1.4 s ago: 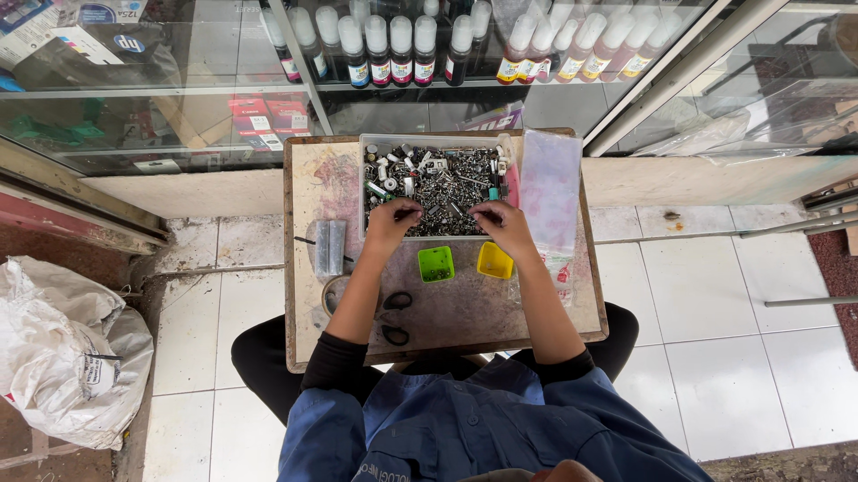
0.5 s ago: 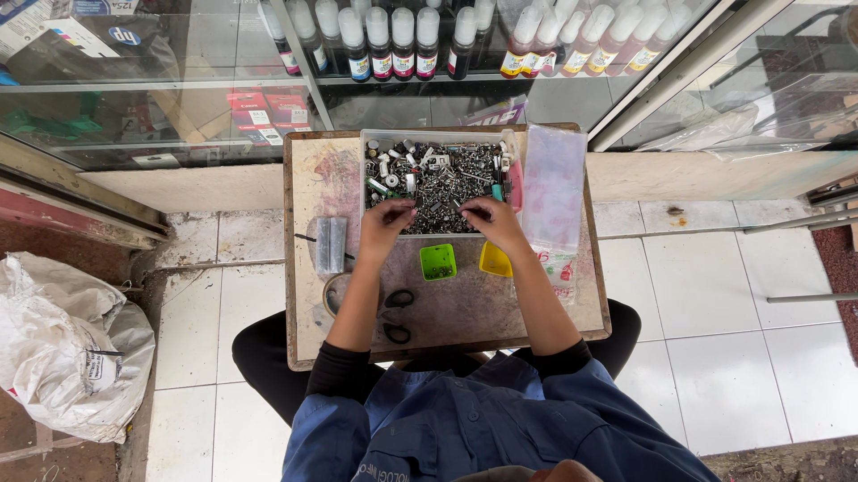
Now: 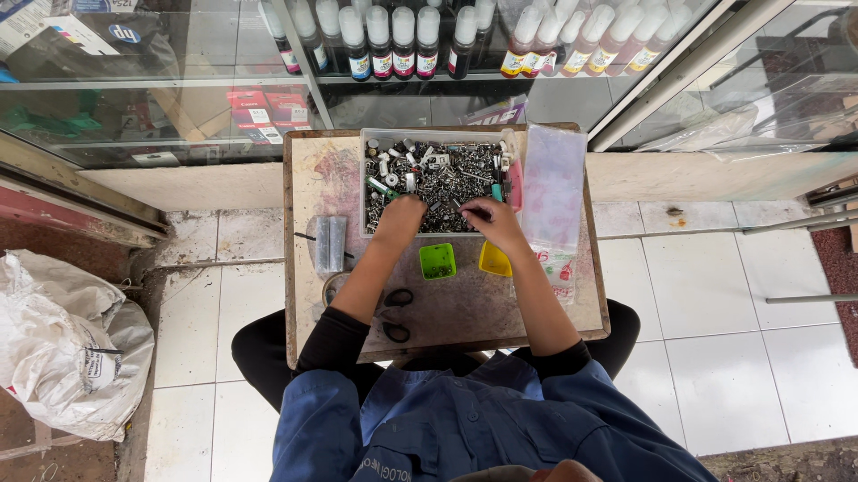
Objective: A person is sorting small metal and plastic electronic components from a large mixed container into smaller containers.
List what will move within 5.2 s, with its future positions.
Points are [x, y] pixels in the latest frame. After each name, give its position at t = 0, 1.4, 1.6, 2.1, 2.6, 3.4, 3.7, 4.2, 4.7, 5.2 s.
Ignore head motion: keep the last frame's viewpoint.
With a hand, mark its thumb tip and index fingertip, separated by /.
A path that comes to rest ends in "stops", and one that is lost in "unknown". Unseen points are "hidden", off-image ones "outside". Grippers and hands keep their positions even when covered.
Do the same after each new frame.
clump of small metal screws and parts: hidden hidden hidden hidden hidden [443, 207] [433, 204] [432, 214] [422, 215] [408, 226]
left hand: [414, 215]/[418, 215] [432, 263]/[437, 257] [419, 252]/[421, 247] [401, 221]/[403, 216] [397, 213]/[404, 209] [452, 231]/[435, 199] [433, 215]/[425, 193] [434, 222]/[434, 201] [430, 219]/[429, 197] [422, 230]/[415, 210]
right hand: [463, 214]/[460, 208] [459, 208]/[457, 204] [461, 213]/[457, 208] [460, 227]/[459, 223] [486, 208]/[482, 206] [451, 210]/[445, 189] [444, 208]/[447, 183] [446, 208]/[446, 205] [462, 217]/[456, 210] [443, 255]/[440, 247]

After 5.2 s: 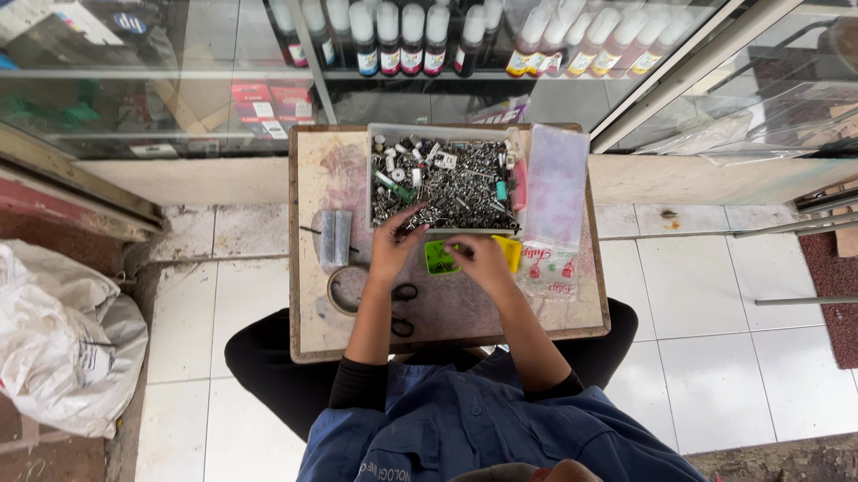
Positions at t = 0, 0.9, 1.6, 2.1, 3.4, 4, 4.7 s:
clump of small metal screws and parts: [414, 221] [425, 252] [415, 258] [408, 261] [403, 263] [400, 263] [409, 266]
left hand: [428, 225]/[421, 205] [427, 260]/[420, 239] [418, 266]/[411, 246] [417, 268]/[409, 248] [405, 272]/[399, 254] [404, 272]/[397, 255] [414, 275]/[407, 255]
right hand: [447, 251]/[444, 243] [450, 237]/[446, 232] [444, 241]/[442, 234] [422, 255]/[421, 246] [428, 246]/[428, 237] [455, 240]/[450, 230] [446, 250]/[438, 236]

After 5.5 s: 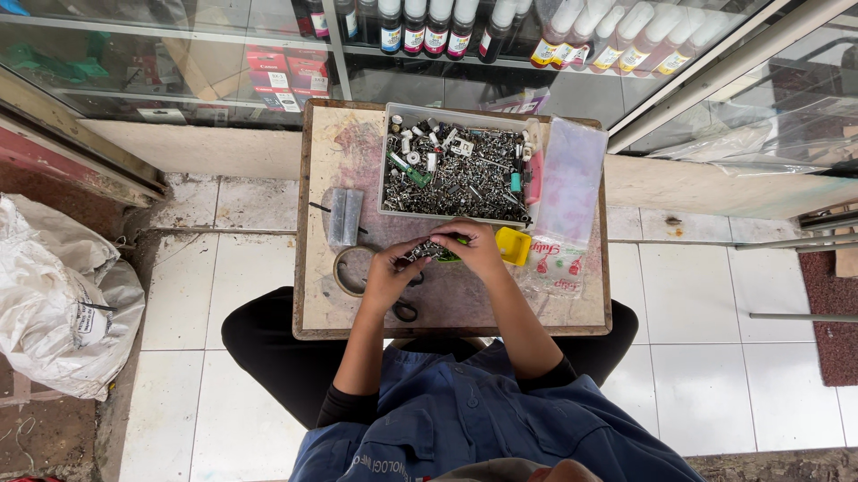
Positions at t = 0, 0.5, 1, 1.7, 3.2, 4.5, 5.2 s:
clump of small metal screws and parts: [424, 250] [425, 246] [422, 244] [417, 241] [421, 236] [397, 234] [394, 232]
left hand: [428, 259]/[426, 237] [429, 252]/[429, 232] [426, 252]/[423, 233] [424, 246]/[419, 231] [422, 241]/[413, 227] [399, 238]/[392, 229] [393, 238]/[386, 228]
right hand: [431, 237]/[430, 232] [441, 247]/[439, 239] [434, 235]/[431, 232] [432, 247]/[430, 240] [437, 236]/[436, 227] [441, 230]/[441, 221] [462, 238]/[462, 228]

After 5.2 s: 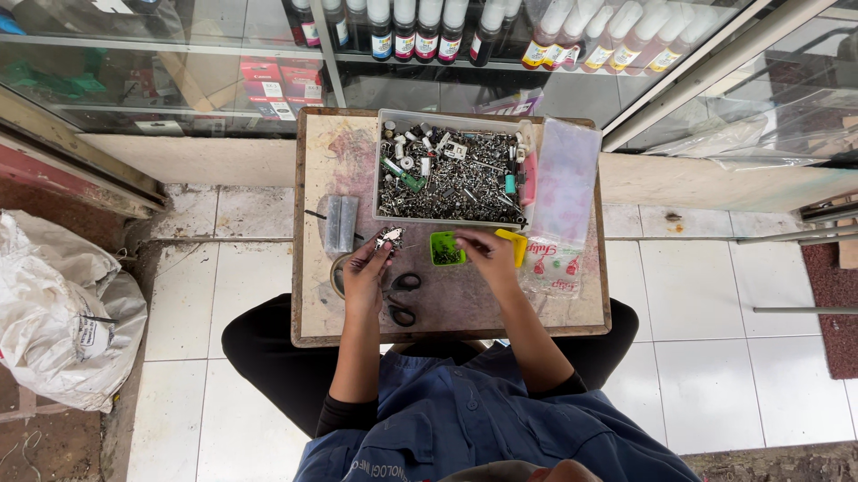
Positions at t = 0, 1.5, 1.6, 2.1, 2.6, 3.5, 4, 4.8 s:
clump of small metal screws and parts: [390, 238] [424, 249] [421, 247] [428, 250] [426, 251] [414, 246] [414, 246] [430, 253]
left hand: [389, 244]/[383, 234] [422, 254]/[420, 244] [420, 253]/[416, 242] [427, 256]/[422, 241] [421, 256]/[423, 249] [406, 250]/[410, 246] [408, 251]/[411, 247] [430, 263]/[427, 244]
right hand: [459, 242]/[458, 232] [441, 245]/[440, 236] [446, 242]/[444, 233] [442, 250]/[441, 238] [442, 250]/[438, 239] [452, 241]/[446, 235] [450, 248]/[452, 240] [447, 240]/[442, 236]

